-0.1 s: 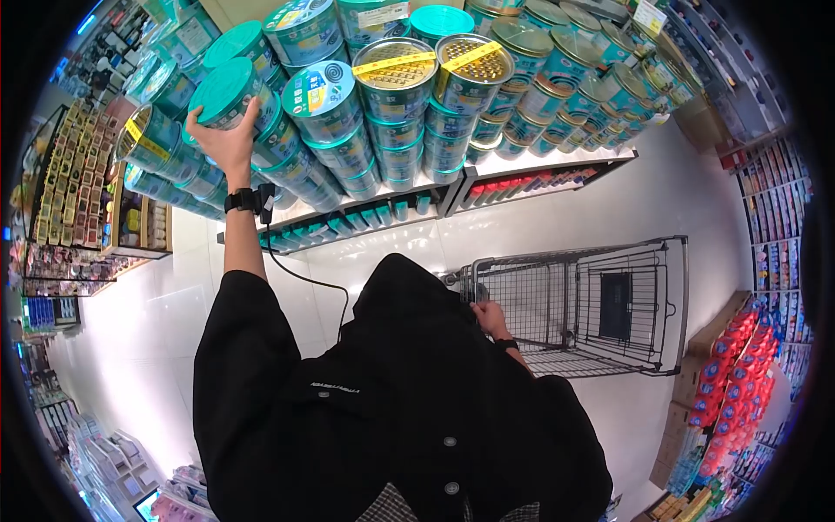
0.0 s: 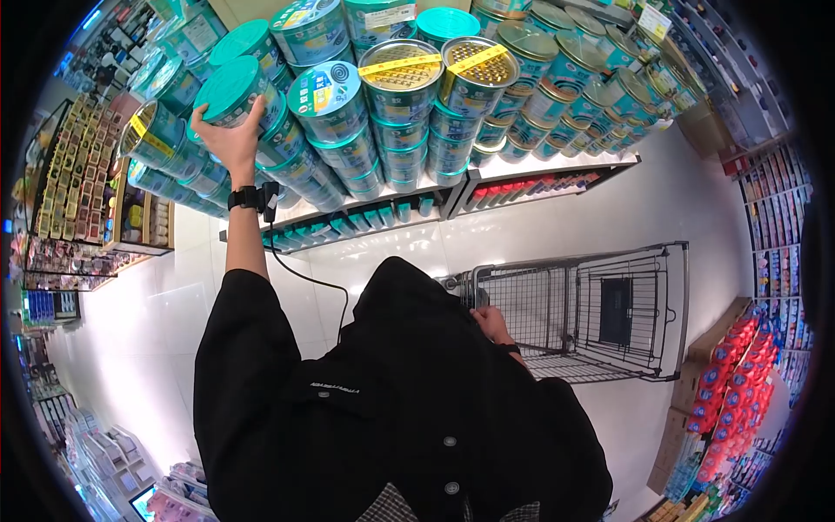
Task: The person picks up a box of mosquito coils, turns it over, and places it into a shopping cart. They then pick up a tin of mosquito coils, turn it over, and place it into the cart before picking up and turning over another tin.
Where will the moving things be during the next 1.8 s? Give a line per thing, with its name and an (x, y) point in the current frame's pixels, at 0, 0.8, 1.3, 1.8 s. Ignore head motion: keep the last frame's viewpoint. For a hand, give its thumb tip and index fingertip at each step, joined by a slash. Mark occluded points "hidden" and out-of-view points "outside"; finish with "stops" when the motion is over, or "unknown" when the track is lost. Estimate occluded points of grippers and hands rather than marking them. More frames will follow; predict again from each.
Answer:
teal-lidded mosquito coil tub: (240, 95) (266, 140) (395, 236) (403, 241)
left hand: (263, 97)/(209, 105) (214, 192)/(196, 143) (345, 236)/(369, 176) (362, 215)/(384, 186)
right hand: (471, 310)/(477, 319) (481, 251)/(478, 248) (463, 241)/(445, 203) (454, 241)/(434, 228)

